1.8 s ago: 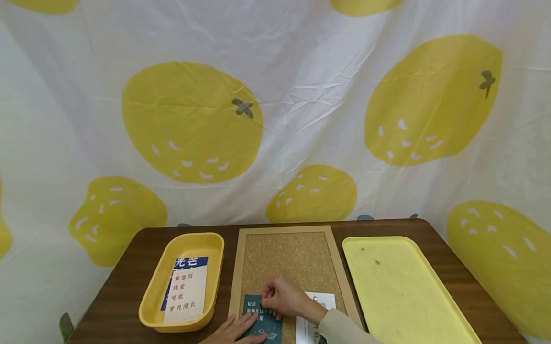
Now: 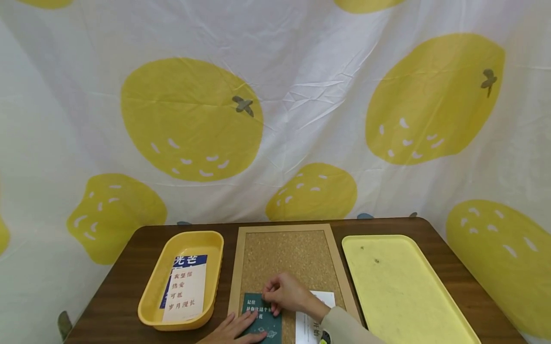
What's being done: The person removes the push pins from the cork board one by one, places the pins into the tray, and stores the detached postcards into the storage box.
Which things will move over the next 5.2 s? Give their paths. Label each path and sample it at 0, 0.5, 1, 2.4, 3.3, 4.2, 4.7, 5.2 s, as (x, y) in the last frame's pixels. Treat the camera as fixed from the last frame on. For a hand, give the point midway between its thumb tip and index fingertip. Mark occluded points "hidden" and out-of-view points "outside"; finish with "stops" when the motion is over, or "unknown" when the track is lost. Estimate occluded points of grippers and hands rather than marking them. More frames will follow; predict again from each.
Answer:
small push pin: hidden hidden hidden (292, 273) (326, 263) (358, 260) (368, 260) hidden
right hand: (267, 292) (267, 292) (268, 289) (295, 267) (326, 258) (357, 254) (367, 254) (374, 256)

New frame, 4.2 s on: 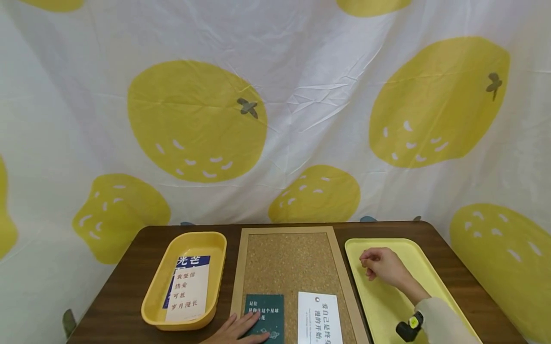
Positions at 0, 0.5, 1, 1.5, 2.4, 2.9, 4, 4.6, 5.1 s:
small push pin: (361, 263) (371, 263) hidden hidden hidden hidden hidden (381, 263) (381, 263)
right hand: (359, 256) (370, 257) (377, 259) (377, 260) (374, 260) (374, 259) (345, 255) (325, 261) (304, 269)

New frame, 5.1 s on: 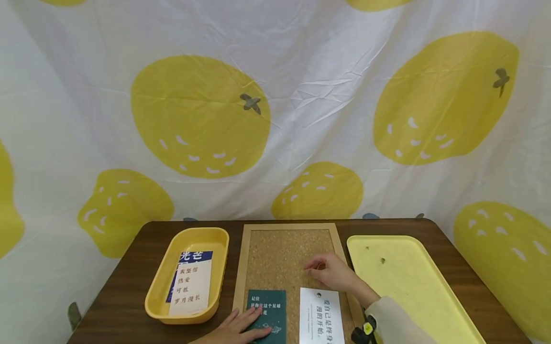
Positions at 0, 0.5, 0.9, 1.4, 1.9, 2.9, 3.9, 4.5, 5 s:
right hand: (306, 266) (289, 279) (284, 285) (283, 286) (283, 288) (280, 285) (276, 288) (277, 297) (277, 297)

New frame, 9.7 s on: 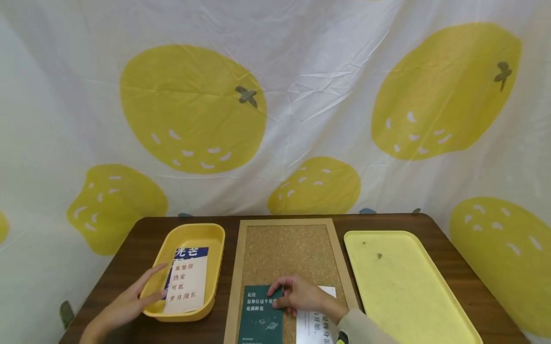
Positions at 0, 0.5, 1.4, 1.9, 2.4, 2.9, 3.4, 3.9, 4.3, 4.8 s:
dark green postcard: (262, 315) (262, 316) (262, 311) (259, 308) (255, 291) (239, 276) (229, 268) (218, 266) (209, 266) (201, 268)
right hand: (274, 294) (273, 293) (274, 285) (270, 280) (267, 265) (254, 251) (245, 244) (234, 242) (227, 243) (219, 245)

